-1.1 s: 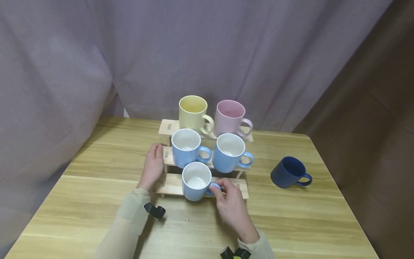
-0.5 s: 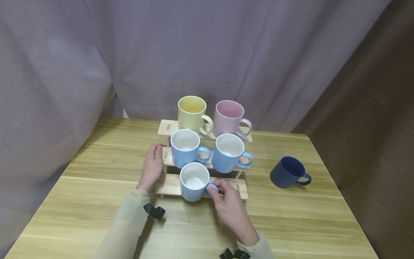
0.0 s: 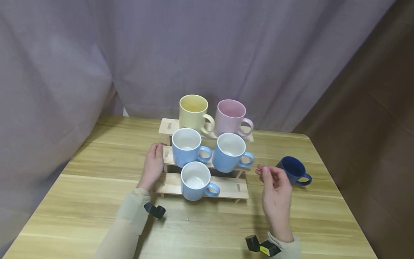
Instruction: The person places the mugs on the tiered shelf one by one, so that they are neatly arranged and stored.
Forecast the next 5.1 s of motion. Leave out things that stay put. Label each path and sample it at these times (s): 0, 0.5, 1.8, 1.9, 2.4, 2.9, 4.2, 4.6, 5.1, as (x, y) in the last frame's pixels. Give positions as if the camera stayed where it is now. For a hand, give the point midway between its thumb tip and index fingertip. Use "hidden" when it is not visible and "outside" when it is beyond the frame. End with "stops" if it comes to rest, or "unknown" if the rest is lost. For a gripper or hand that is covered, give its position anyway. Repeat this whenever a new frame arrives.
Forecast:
dark navy mug: (290, 170) (290, 170) (290, 170) (290, 170) (290, 170) (288, 173) (283, 173) (281, 177) (270, 178)
right hand: (269, 167) (305, 172) (305, 179) (306, 179) (306, 177) (308, 178) (301, 183) (299, 188) (290, 189)

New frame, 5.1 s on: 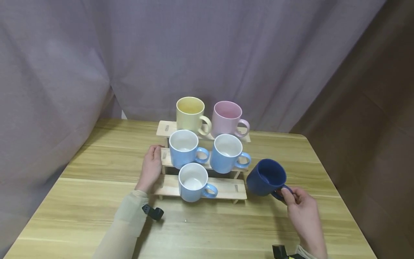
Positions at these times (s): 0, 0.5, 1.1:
dark navy mug: (267, 178) (245, 183) (236, 185)
right hand: (287, 188) (266, 191) (258, 191)

